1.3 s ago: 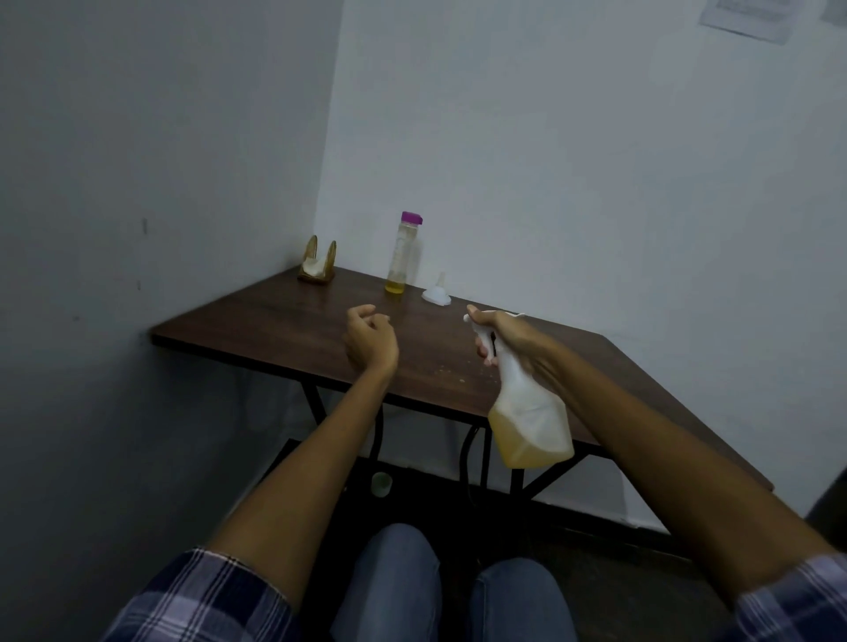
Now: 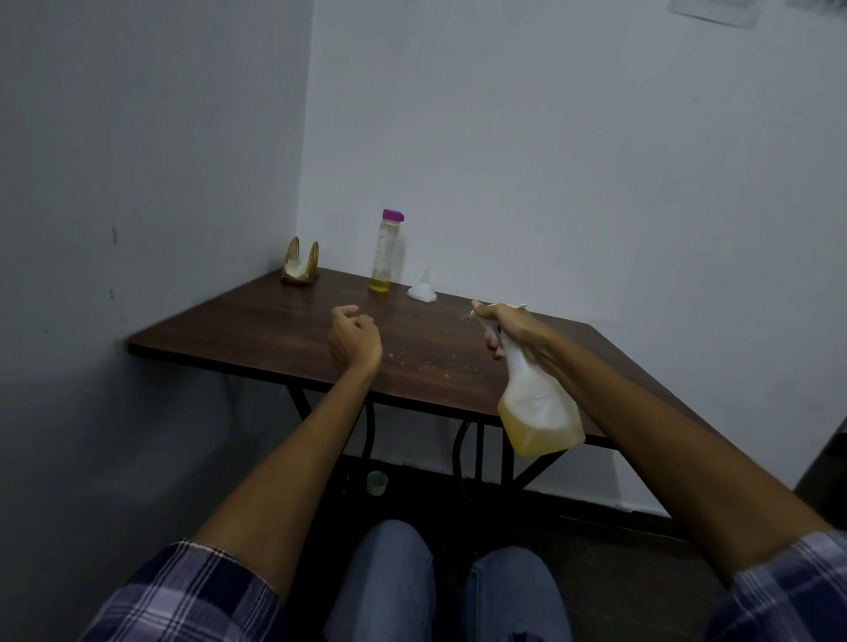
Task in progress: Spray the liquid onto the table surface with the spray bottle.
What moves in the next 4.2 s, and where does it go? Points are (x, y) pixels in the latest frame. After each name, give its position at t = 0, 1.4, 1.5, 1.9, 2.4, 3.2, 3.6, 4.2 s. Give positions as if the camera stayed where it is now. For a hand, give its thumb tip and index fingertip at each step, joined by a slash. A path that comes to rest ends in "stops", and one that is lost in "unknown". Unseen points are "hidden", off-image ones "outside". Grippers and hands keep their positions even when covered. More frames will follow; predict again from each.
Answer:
white spray bottle with yellow liquid: (533, 394) (598, 382) (601, 381) (577, 402) (574, 400) (562, 354) stops
left hand: (354, 322)/(352, 309) (382, 322)/(379, 312) (385, 323)/(382, 313) (390, 322)/(388, 311) (391, 319)/(388, 309) (548, 261)/(545, 274) (561, 266)/(554, 283) (564, 267)/(557, 278)
right hand: (472, 304)/(467, 321) (545, 342)/(519, 335) (538, 329)/(521, 327) (514, 322)/(514, 366) (522, 340)/(510, 332) (543, 314)/(535, 292) stops

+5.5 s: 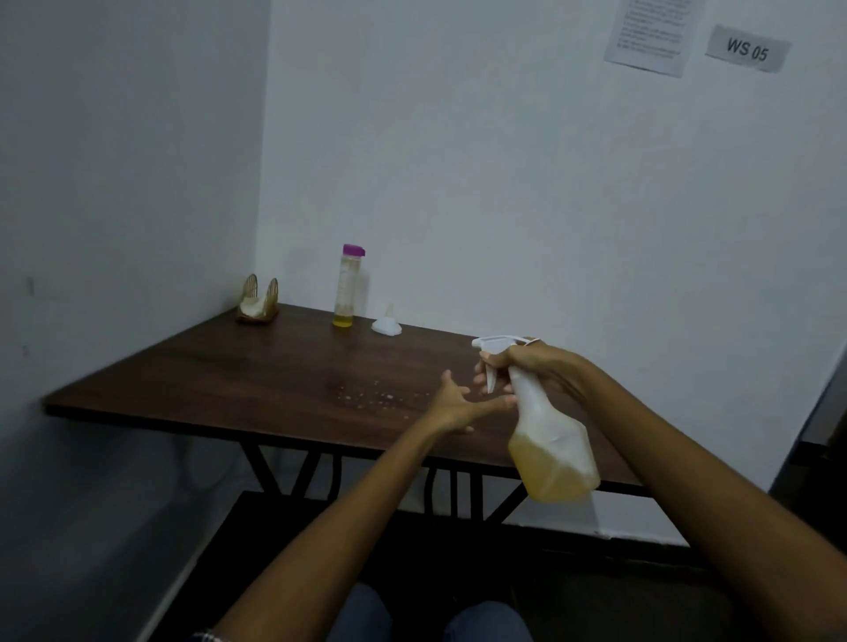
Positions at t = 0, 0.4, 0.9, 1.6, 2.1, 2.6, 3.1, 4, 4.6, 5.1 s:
white spray bottle with yellow liquid: (544, 432) (531, 436) (511, 425) (498, 392) (490, 383) (497, 386) (508, 391) stops
left hand: (511, 397)/(451, 369) (353, 340)/(359, 352) (321, 340)/(330, 349) (313, 327)/(320, 333) (333, 336)/(339, 342) (466, 295)/(470, 293) (496, 295)/(491, 307) (401, 299)/(401, 300) (403, 303)/(403, 302) (414, 307)/(414, 306)
right hand: (481, 356)/(475, 359) (480, 372)/(462, 355) (444, 354)/(445, 352) (448, 334)/(448, 334) (448, 321)/(445, 330) (463, 321)/(457, 329) (487, 327)/(484, 327) (489, 319)/(493, 332) (492, 322)/(491, 331) (490, 321)/(485, 325)

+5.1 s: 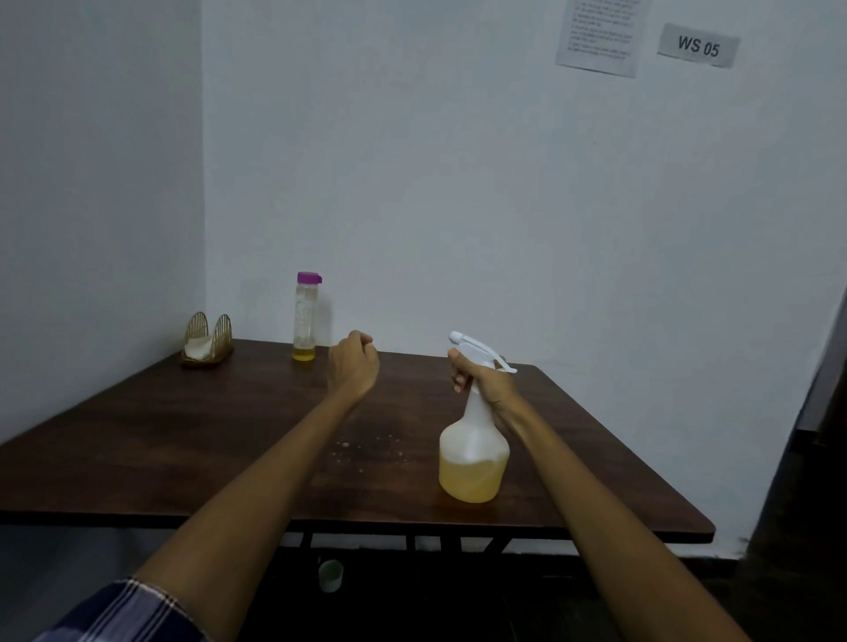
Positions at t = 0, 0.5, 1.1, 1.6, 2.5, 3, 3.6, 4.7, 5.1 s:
white spray bottle with yellow liquid: (475, 434) (472, 435) (470, 436) (470, 437) (468, 436) (463, 439) (466, 454) (531, 492) (557, 526)
left hand: (365, 341)/(366, 339) (366, 340)/(367, 338) (361, 341)/(362, 338) (357, 344)/(357, 338) (359, 342)/(359, 338) (360, 336)/(361, 334) (228, 373)/(232, 367) (232, 382)/(238, 376) (263, 378)/(266, 368)
right hand: (447, 353)/(444, 357) (440, 362)/(440, 367) (438, 362)/(442, 367) (447, 354)/(446, 363) (437, 364)/(437, 371) (433, 357)/(439, 368) (378, 345)/(381, 374) (445, 386)/(455, 409) (460, 403)/(472, 453)

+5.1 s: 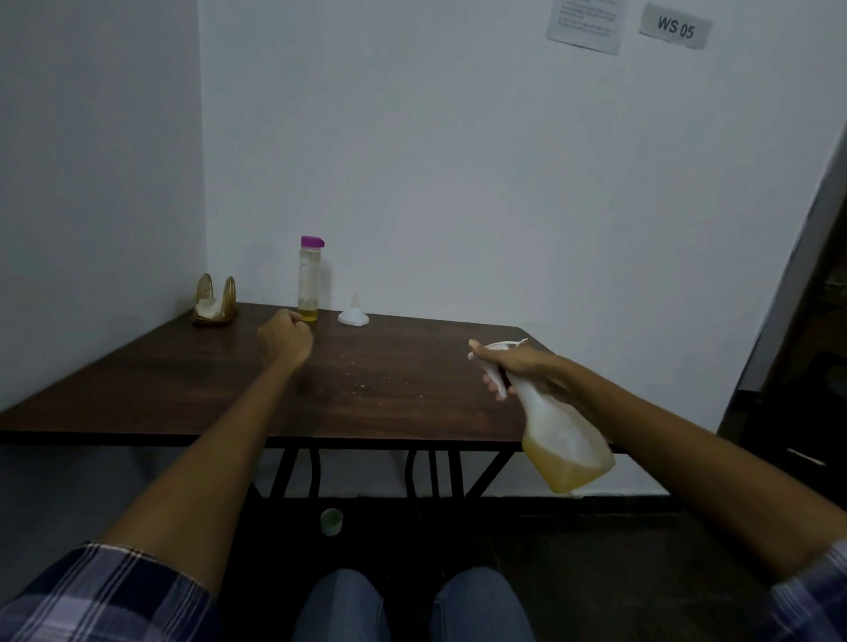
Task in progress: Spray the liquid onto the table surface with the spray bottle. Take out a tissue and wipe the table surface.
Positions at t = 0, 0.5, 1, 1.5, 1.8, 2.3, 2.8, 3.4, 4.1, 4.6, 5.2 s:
white spray bottle with yellow liquid: (553, 428) (510, 417) (505, 390) (463, 347) (445, 324) (421, 305) stops
white tissue: hidden hidden hidden hidden hidden hidden hidden hidden hidden (214, 290) (213, 267)
left hand: (294, 324)/(294, 318) (284, 323)/(284, 317) (323, 318)/(322, 313) (472, 335)/(460, 318) (443, 321)/(443, 310) (424, 301)/(420, 297) (400, 299)/(392, 290) (217, 342)/(208, 340) (190, 329)/(183, 322) (191, 345)/(181, 325) (192, 350)/(173, 329)
right hand: (470, 342)/(478, 386) (423, 330)/(419, 358) (454, 298)/(455, 311) (449, 291)/(483, 295) (442, 320)/(445, 311) (418, 301)/(432, 298) (412, 306)/(443, 299) (284, 309)/(299, 305) (215, 308)/(213, 302) (216, 267)/(218, 274) (232, 243)/(228, 247)

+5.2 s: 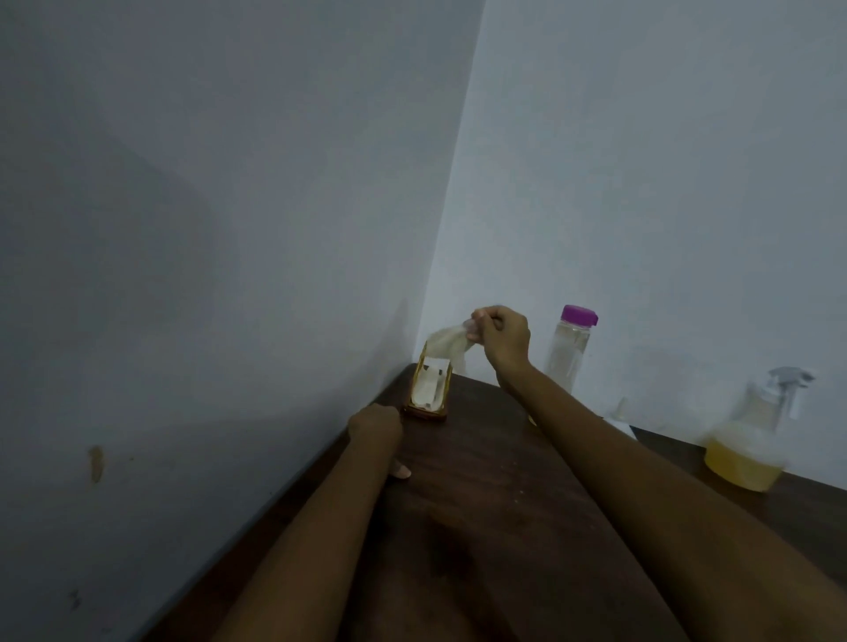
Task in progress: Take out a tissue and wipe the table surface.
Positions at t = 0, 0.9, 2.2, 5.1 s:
white tissue: (450, 343) (617, 525) (621, 623) (518, 587)
left hand: (407, 471)/(384, 424) (585, 515)/(577, 519) (506, 539)/(495, 529) (439, 518)/(393, 480)
right hand: (482, 313)/(474, 316) (641, 434)/(635, 437) (557, 635)/(568, 636) (480, 613)/(477, 581)

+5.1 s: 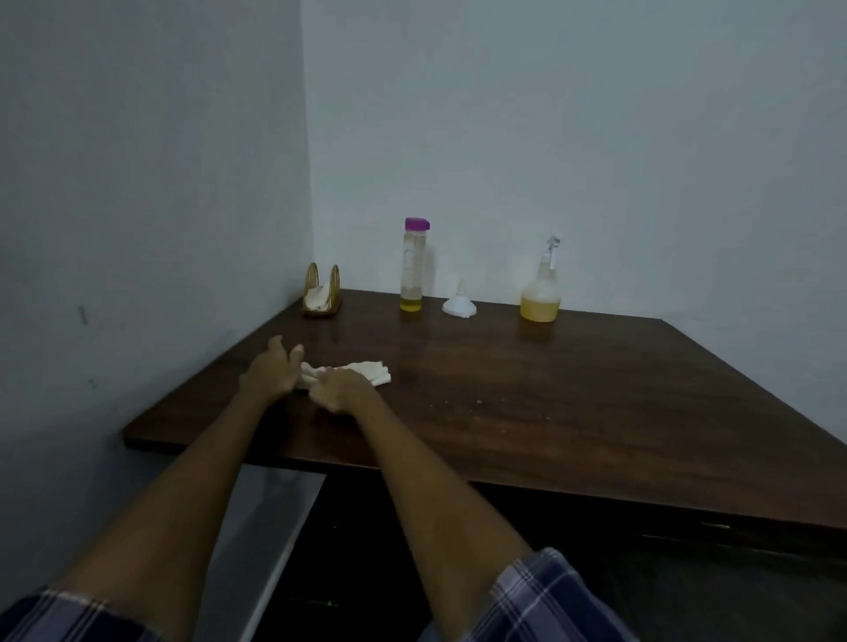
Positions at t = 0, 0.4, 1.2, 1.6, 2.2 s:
white tissue: (352, 373) (689, 410) (462, 407) (727, 452) (555, 442)
left hand: (299, 345)/(276, 337) (346, 357)/(321, 345) (309, 386)/(278, 373) (356, 385)/(327, 370) (352, 386)/(322, 377)
right hand: (325, 382)/(334, 379) (664, 413)/(669, 418) (451, 422)/(452, 429) (671, 439)/(679, 446) (539, 457)/(542, 465)

